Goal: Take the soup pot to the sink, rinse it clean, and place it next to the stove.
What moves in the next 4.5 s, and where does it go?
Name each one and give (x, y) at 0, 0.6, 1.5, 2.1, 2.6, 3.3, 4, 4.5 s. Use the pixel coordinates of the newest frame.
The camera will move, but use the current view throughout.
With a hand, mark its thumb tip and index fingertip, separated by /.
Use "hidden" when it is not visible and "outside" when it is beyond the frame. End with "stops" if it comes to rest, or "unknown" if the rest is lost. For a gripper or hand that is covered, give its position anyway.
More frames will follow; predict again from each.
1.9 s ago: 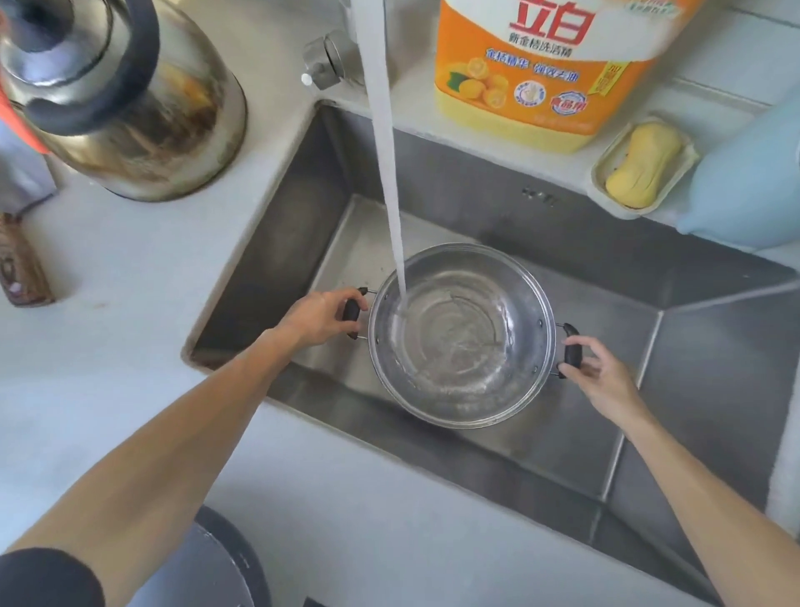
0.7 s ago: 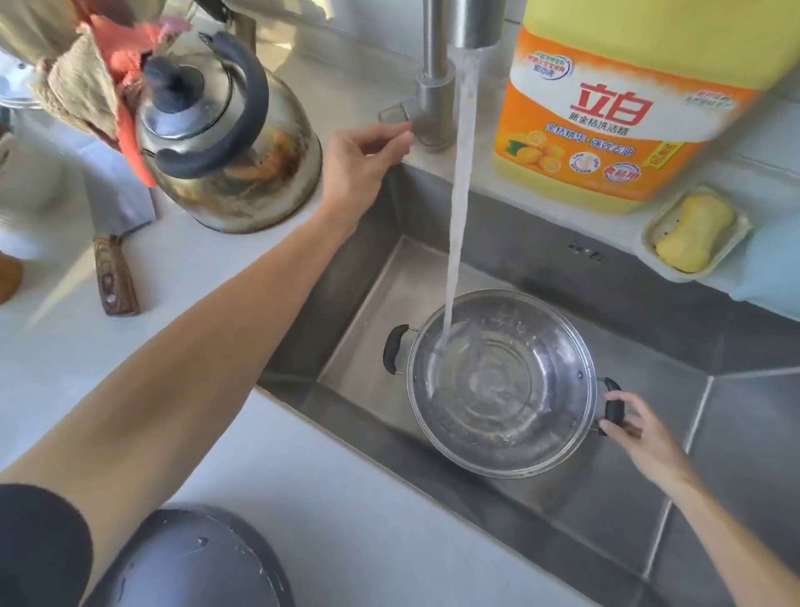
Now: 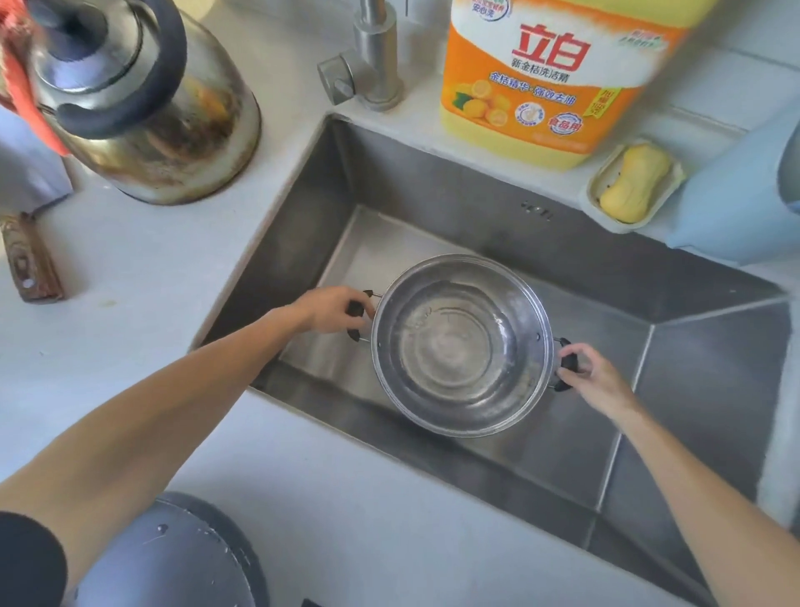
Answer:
steel two-handled soup pot: (462, 345) (488, 314) (474, 323) (506, 211) (587, 170) (668, 265) outside hidden
left hand: (364, 323)/(372, 322) (366, 331)/(375, 308) (334, 331)/(347, 296) (311, 238)/(311, 196) (299, 203)/(288, 163) (359, 301)/(368, 210) outside/(581, 545) unknown
right hand: (563, 374)/(561, 363) (622, 303)/(619, 286) (614, 324)/(609, 302) (684, 273)/(691, 257) outside outside outside unknown

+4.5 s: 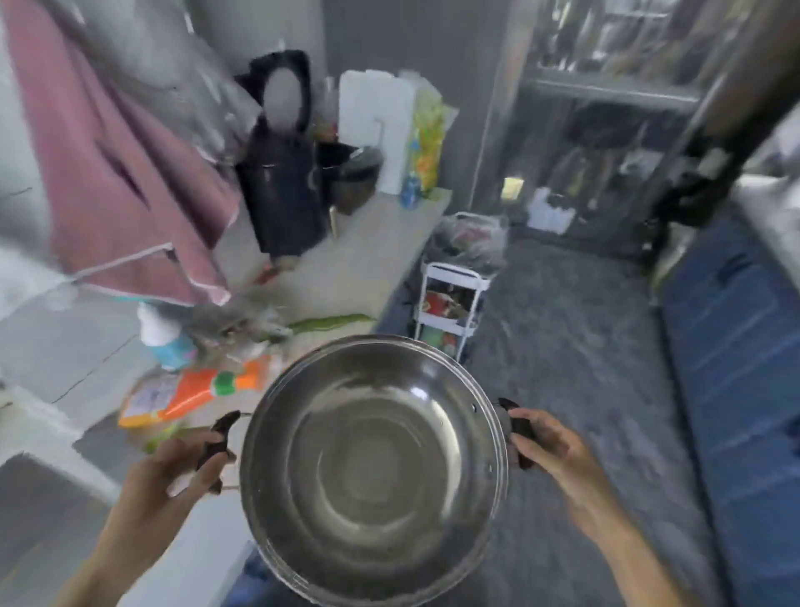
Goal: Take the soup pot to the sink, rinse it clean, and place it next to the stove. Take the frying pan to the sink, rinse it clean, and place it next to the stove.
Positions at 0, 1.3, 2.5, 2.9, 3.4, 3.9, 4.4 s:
steel two-handled soup pot: (374, 473) outside outside outside hidden hidden hidden
left hand: (236, 459)/(226, 447) outside unknown
right hand: (512, 444)/(505, 419) outside outside outside outside outside outside

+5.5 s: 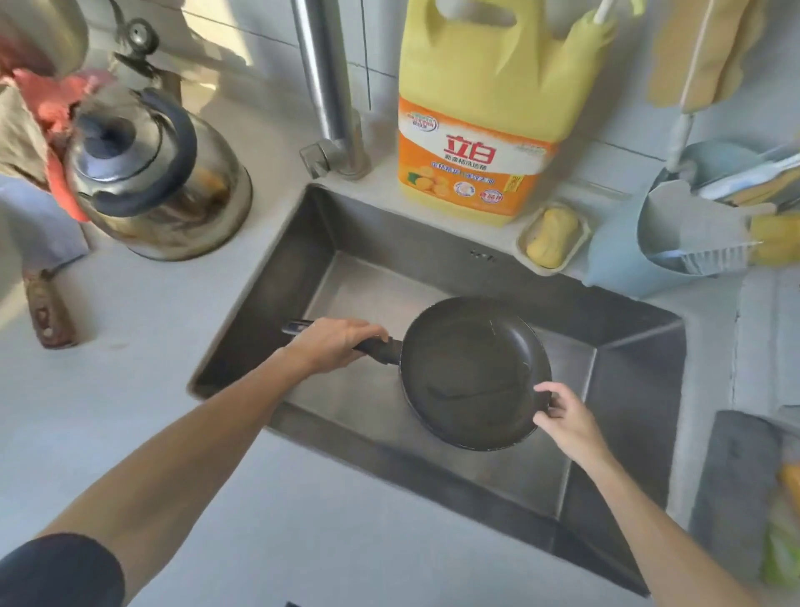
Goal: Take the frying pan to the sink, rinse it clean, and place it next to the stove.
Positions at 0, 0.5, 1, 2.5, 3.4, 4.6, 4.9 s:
black frying pan: (475, 373) (450, 383) (451, 381) (419, 340) (378, 316) (400, 346) (407, 339)
left hand: (368, 348)/(382, 335) (344, 366)/(359, 353) (328, 161)/(329, 169) (290, 341)/(301, 333) (222, 330)/(238, 306) (246, 347)/(263, 324) (256, 343)/(271, 321)
right hand: (538, 420)/(531, 392) (502, 425)/(499, 402) (503, 422)/(500, 398) (488, 364)/(484, 347) (451, 347)/(444, 321) (478, 372)/(469, 345) (487, 362)/(482, 336)

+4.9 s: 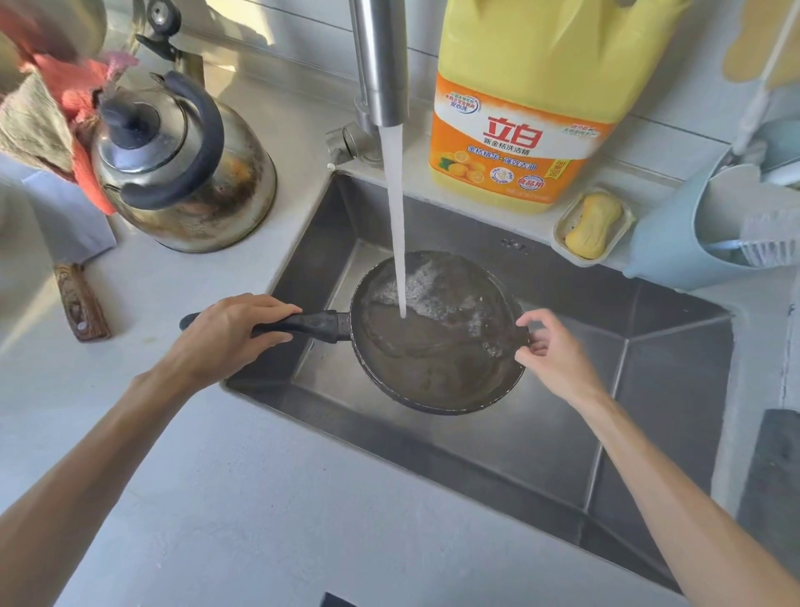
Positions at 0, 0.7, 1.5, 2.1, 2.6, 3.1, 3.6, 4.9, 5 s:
black frying pan: (438, 332) (460, 291) (447, 269) (446, 287) (443, 306) (437, 302) (427, 304) (400, 306) (409, 304)
left hand: (285, 337)/(299, 314) (292, 325)/(309, 306) (301, 319)/(302, 302) (297, 320)/(309, 304) (288, 321)/(297, 305) (281, 311)/(292, 295) (278, 309)/(290, 293) (234, 307)/(235, 287) (244, 313)/(244, 294)
right hand: (520, 355)/(515, 329) (539, 326)/(555, 289) (521, 297)/(520, 272) (518, 310)/(519, 284) (511, 321)/(508, 287) (532, 293)/(514, 279) (513, 332)/(506, 275) (488, 344)/(485, 276) (500, 338)/(495, 268)

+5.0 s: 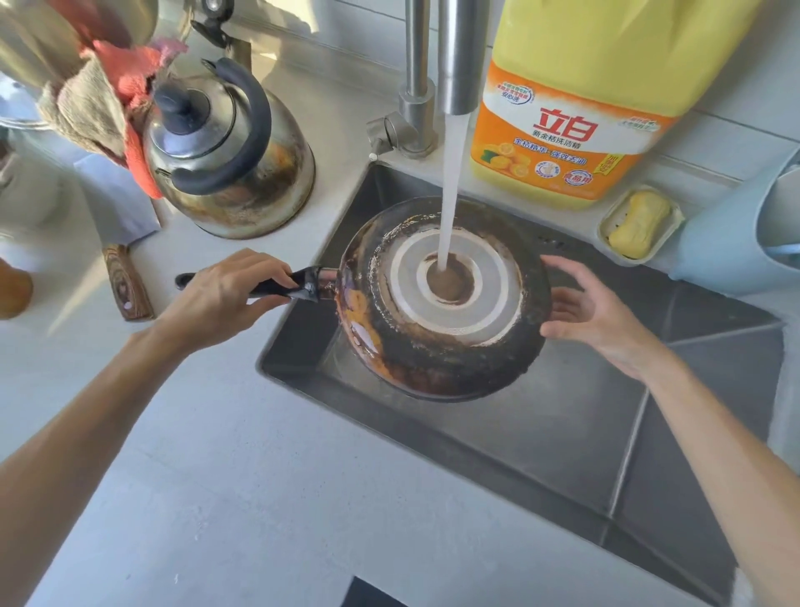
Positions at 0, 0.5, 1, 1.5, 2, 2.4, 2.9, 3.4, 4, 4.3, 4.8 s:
black frying pan: (444, 298) (486, 301) (534, 348) (498, 339) (487, 346) (487, 346) (487, 346) (485, 344) (495, 361) (506, 365) (548, 369)
left hand: (281, 300)/(282, 281) (324, 298)/(327, 283) (414, 309)/(413, 306) (390, 330)/(390, 327) (397, 303)/(398, 297) (384, 156)/(373, 146) (388, 195)/(374, 155) (374, 344)/(398, 332) (377, 360)/(406, 342) (388, 342)/(415, 326) (396, 361)/(431, 333)
right hand: (538, 336)/(534, 265) (585, 301)/(555, 318) (605, 379)/(626, 406) (563, 343)/(577, 364) (558, 350)/(564, 371) (579, 409)/(575, 412) (573, 388)/(570, 387) (553, 365)/(534, 338) (570, 378)/(545, 349) (573, 399)/(560, 363) (647, 396)/(619, 353)

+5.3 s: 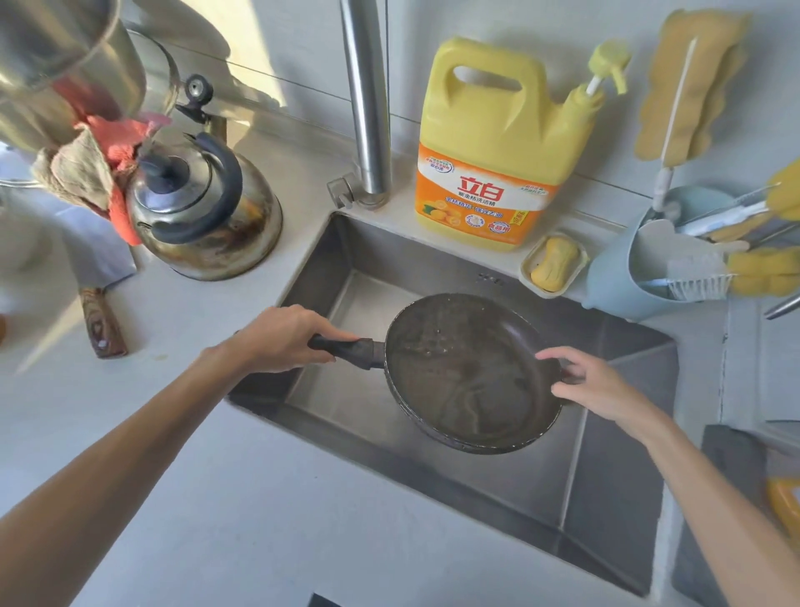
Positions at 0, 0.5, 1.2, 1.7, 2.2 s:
black frying pan: (472, 373) (453, 347) (463, 310) (491, 298) (514, 301)
left hand: (335, 352)/(362, 332) (307, 335)/(335, 311) (312, 331)/(330, 297) (310, 307)/(314, 309) (323, 307)/(328, 310)
right hand: (557, 394)/(535, 362) (530, 385)/(521, 347) (544, 344)/(540, 313) (559, 350)/(580, 324) (591, 361)/(603, 328)

